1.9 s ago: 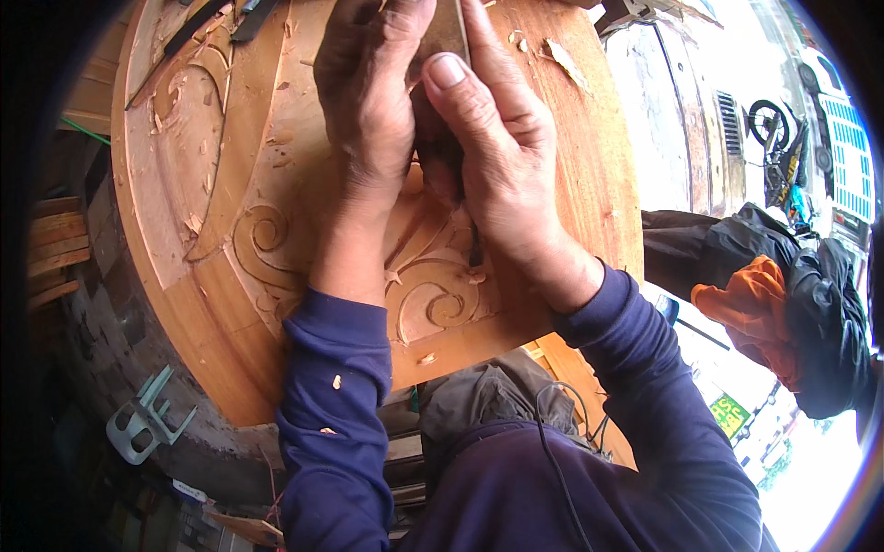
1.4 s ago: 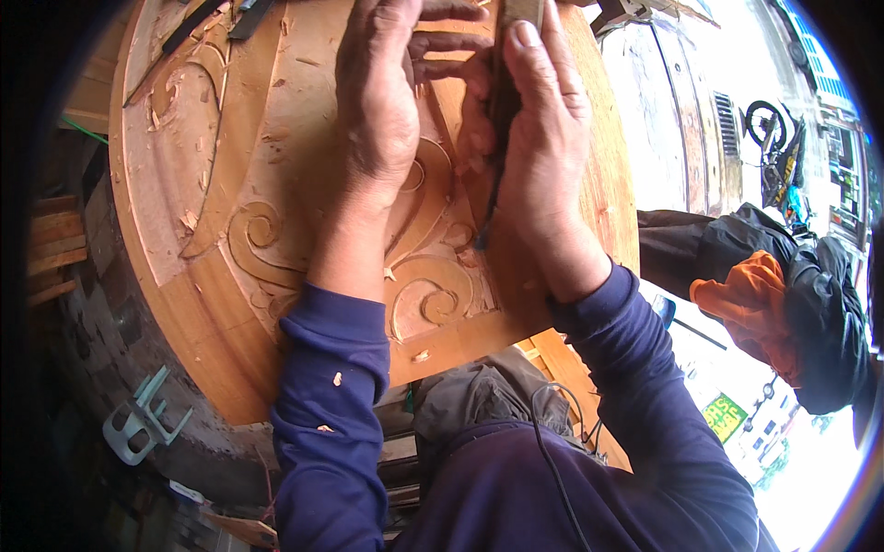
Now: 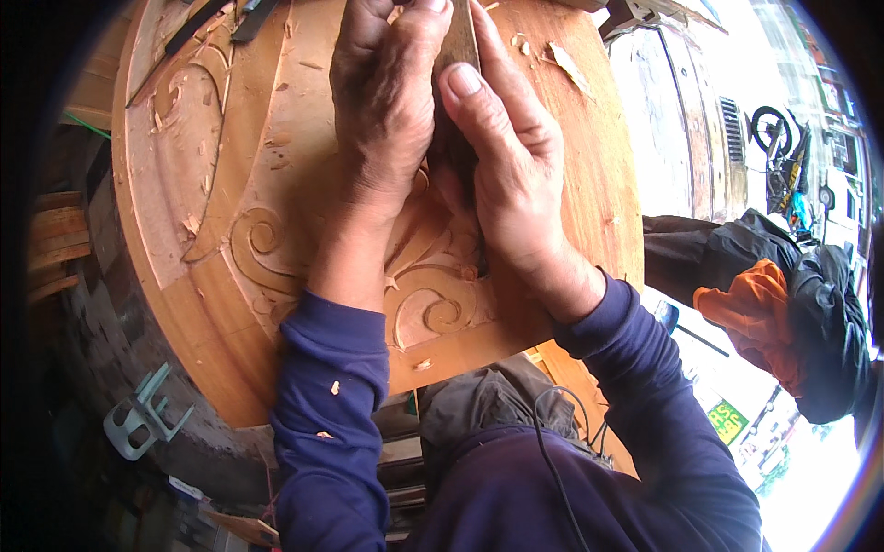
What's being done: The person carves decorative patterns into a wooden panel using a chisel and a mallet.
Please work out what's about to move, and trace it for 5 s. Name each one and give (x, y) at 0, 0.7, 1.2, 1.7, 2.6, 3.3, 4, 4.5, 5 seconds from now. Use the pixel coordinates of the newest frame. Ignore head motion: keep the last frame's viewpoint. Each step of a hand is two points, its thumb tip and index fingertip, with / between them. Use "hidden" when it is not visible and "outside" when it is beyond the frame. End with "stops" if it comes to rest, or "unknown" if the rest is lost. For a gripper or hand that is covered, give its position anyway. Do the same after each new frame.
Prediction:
wooden-handled carving chisel: (457, 117) (473, 138) (482, 162) (482, 176) (472, 136) (449, 171) (458, 163) (483, 179) (530, 131)
left hand: (417, 3)/outside outside/(459, 13) (474, 5)/(477, 24) (455, 40)/(448, 65) outside outside/(393, 14) (416, 4)/(411, 35) outside/(473, 28) outside
right hand: (462, 84)/(464, 23) (475, 99)/(481, 34) (483, 111)/(489, 36) (493, 138)/(490, 64) (492, 42)/(466, 3) outside (460, 105)/(446, 37) (521, 166)/(486, 124) (556, 52)/(539, 9)

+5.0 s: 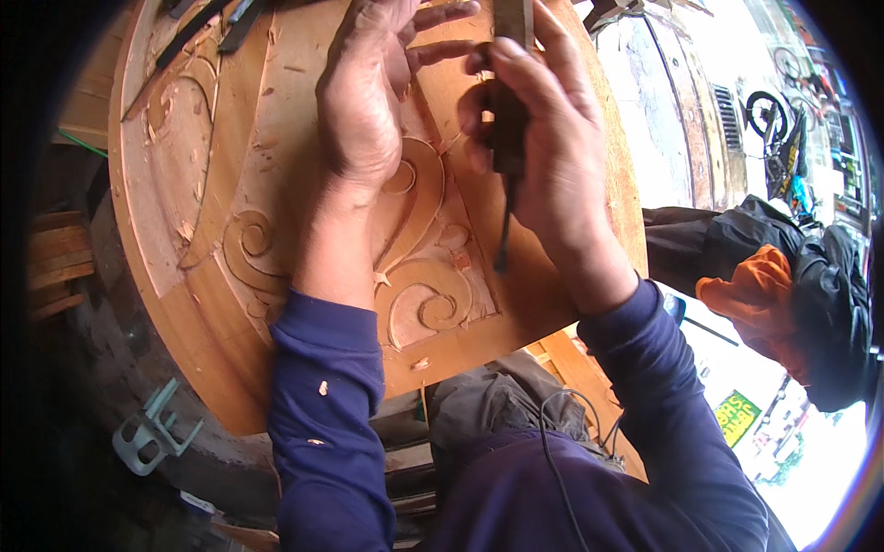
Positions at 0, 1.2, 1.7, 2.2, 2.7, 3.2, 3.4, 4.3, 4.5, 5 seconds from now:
wooden-handled carving chisel: (508, 117) (410, 131) (475, 96) (559, 135) (453, 122) (449, 126) (473, 128) (490, 144) (489, 150) (499, 167)
left hand: outside outside outside outside outside outside outside outside (473, 3)/outside (503, 35)/(516, 37)
right hand: (525, 35)/outside (381, 67)/outside (477, 23)/(434, 26) (607, 67)/(569, 45) (446, 41)/outside (455, 80)/(472, 30) (480, 69)/(487, 18) (501, 77)/outside (493, 90)/(494, 20) (519, 108)/(533, 60)

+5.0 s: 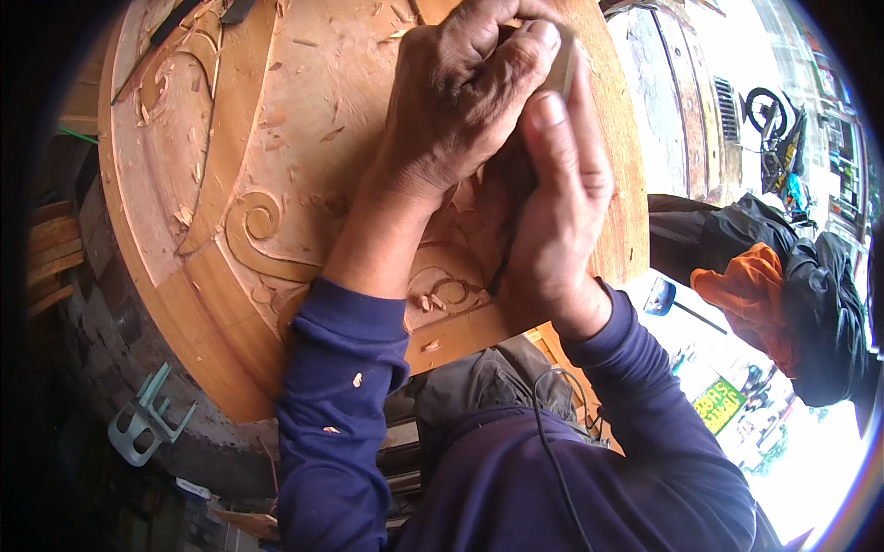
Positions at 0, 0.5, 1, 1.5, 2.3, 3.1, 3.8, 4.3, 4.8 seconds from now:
wooden-handled carving chisel: (526, 152) (540, 162) (530, 127) (504, 130) (526, 146) (642, 321) (633, 339) (595, 282) (661, 272)
left hand: (544, 21)/(551, 23) (571, 44)/(582, 30) outside outside outside (448, 5)/(464, 3) (463, 286)/(464, 272) (456, 339)/(460, 326) (554, 68)/(564, 56)
right hand: (553, 96)/(563, 47) (576, 102)/(572, 50) (552, 62)/(550, 12) (509, 78)/outside (551, 85)/(514, 58) (656, 346)/(673, 320) (636, 363)/(656, 327) (610, 312)/(625, 284) (684, 272)/(680, 248)

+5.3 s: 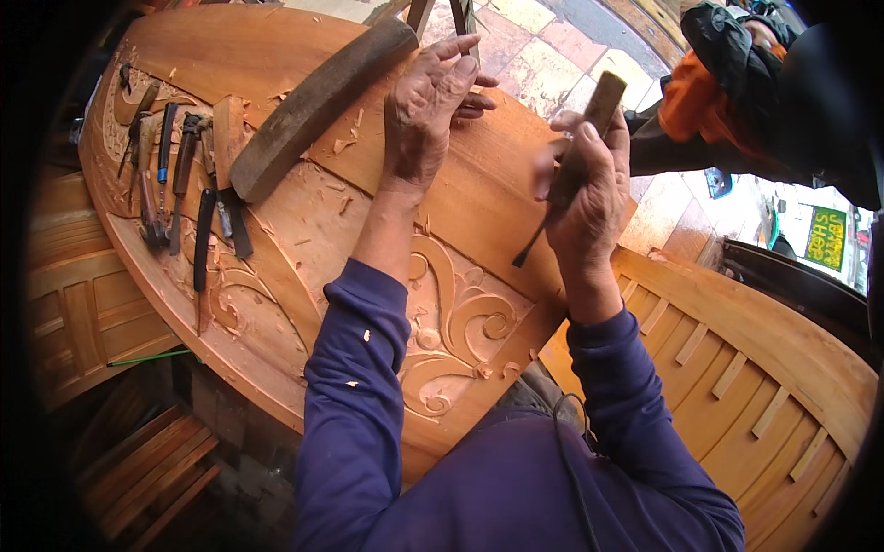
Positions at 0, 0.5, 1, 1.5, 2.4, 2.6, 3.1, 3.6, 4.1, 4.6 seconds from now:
wooden-handled carving chisel: (569, 168) (558, 188) (537, 175) (540, 177) (548, 194) (556, 191) (559, 202) (564, 186) (591, 197) (570, 183)
left hand: (472, 62)/(478, 43) (478, 55)/(483, 38) (549, 91)/(570, 57) (557, 103)/(578, 83) (583, 134)/(608, 109) (585, 141)/(615, 110) (596, 160)/(623, 123) (444, 54)/(498, 28) (444, 48)/(486, 25) (472, 64)/(499, 46)
right hand: (593, 130)/(597, 93) (576, 175)/(617, 118) (558, 149)/(571, 104) (563, 145)/(582, 104) (580, 163)/(600, 130) (588, 164)/(610, 128) (602, 177)/(616, 141) (610, 151)/(579, 146) (614, 160)/(613, 129) (583, 146)/(594, 116)

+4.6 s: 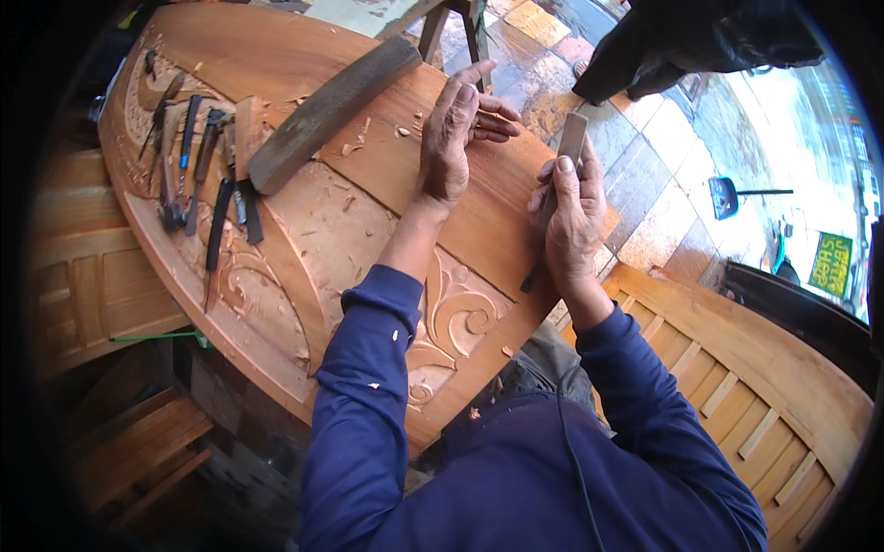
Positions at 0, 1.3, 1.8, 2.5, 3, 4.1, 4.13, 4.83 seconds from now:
wooden-handled carving chisel: (552, 196) (507, 156) (471, 170) (385, 213) (396, 219) (402, 224) (401, 222) (409, 239)
left hand: (461, 85)/(491, 67) (441, 365)/(404, 351) (391, 330)/(337, 300) (299, 238)/(276, 178) (326, 193)/(312, 163) (332, 195)/(316, 173) (331, 196)/(314, 173) (337, 197)/(321, 178)
right hand: (565, 162)/(581, 133) (504, 160)/(505, 121) (458, 138)/(436, 93) (359, 198)/(338, 161) (364, 200)/(340, 165) (380, 207)/(352, 173) (377, 204)/(350, 170) (380, 216)/(351, 183)

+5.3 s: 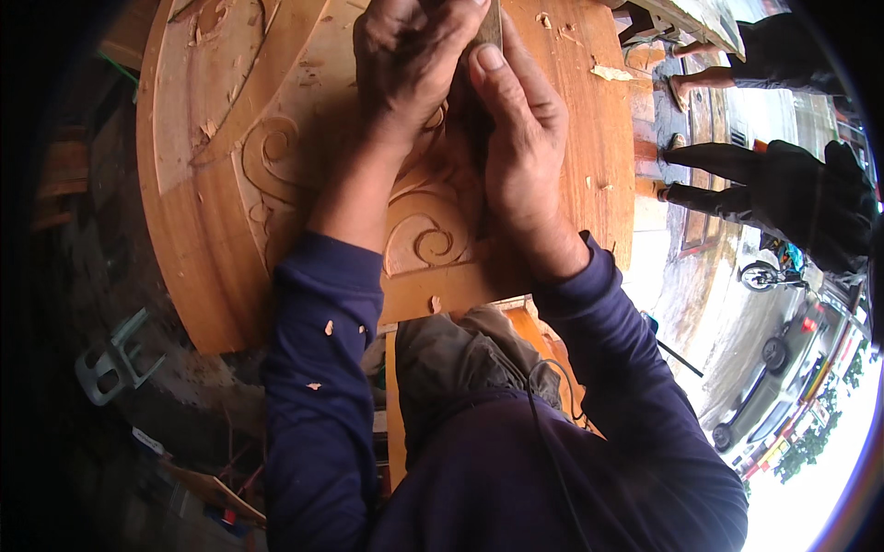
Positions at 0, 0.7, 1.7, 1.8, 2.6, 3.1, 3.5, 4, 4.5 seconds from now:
wooden-handled carving chisel: (482, 103) (507, 62) (462, 75) (469, 69) (495, 72) (509, 72) (485, 68) (476, 72) (456, 71)
right hand: (479, 39)/outside outside (467, 18)/outside (479, 11)/outside (513, 18)/outside (546, 29)/(520, 1) (508, 6)/outside (487, 9)/outside (468, 43)/(471, 1)

